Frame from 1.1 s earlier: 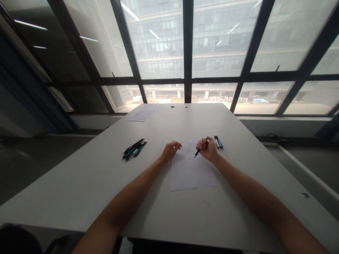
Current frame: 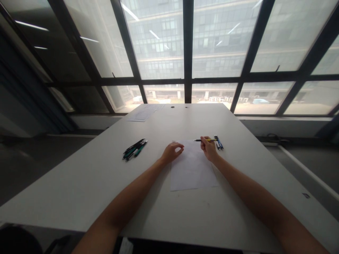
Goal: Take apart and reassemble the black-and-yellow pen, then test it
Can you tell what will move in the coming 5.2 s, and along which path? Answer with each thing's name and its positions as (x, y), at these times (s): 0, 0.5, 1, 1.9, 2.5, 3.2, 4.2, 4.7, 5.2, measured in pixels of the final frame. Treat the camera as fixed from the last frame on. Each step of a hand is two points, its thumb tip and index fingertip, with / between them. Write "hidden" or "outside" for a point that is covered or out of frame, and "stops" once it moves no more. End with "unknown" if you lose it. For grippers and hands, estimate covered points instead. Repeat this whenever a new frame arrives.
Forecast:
black-and-yellow pen: (206, 140) (203, 144) (198, 146) (203, 143) (198, 145) (193, 148) (187, 145) (199, 137) (213, 140)
left hand: (183, 149)/(184, 148) (185, 152)/(186, 151) (184, 152)/(186, 153) (184, 153)/(185, 153) (184, 153)/(185, 153) (185, 151)/(186, 147) (181, 147)/(181, 145) (175, 142)/(177, 138) (175, 144)/(177, 141)
right hand: (202, 137)/(203, 139) (192, 144)/(195, 147) (191, 146)/(193, 148) (195, 140)/(197, 142) (190, 145)/(193, 148) (189, 147)/(189, 148) (191, 144)/(192, 145) (202, 140)/(202, 141) (213, 140)/(214, 140)

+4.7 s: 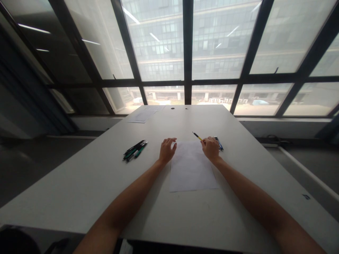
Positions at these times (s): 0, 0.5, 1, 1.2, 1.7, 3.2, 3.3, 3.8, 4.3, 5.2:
black-and-yellow pen: (200, 138) (213, 142) (214, 141) (213, 141) hidden (215, 144) (215, 144) (215, 144) (215, 144) hidden
green-and-black pen: (139, 152) (139, 152) (139, 152) (139, 152) (139, 152) (142, 148) (142, 148) (158, 140) (176, 137) (192, 139)
left hand: (176, 144)/(177, 139) (175, 145)/(177, 143) (176, 145)/(178, 143) (176, 145)/(178, 143) (179, 147)/(182, 146) (144, 150)/(142, 151) (145, 150)/(143, 152) (159, 140)/(159, 142) (177, 138)/(178, 139) (182, 140)/(182, 139)
right hand: (202, 141)/(203, 142) (213, 142)/(214, 142) (214, 143)/(215, 142) (215, 143)/(216, 142) (209, 141)/(209, 142) (160, 149)/(160, 152) (159, 150)/(160, 152) (166, 144)/(165, 149) (185, 143)/(184, 143) (200, 139)/(201, 138)

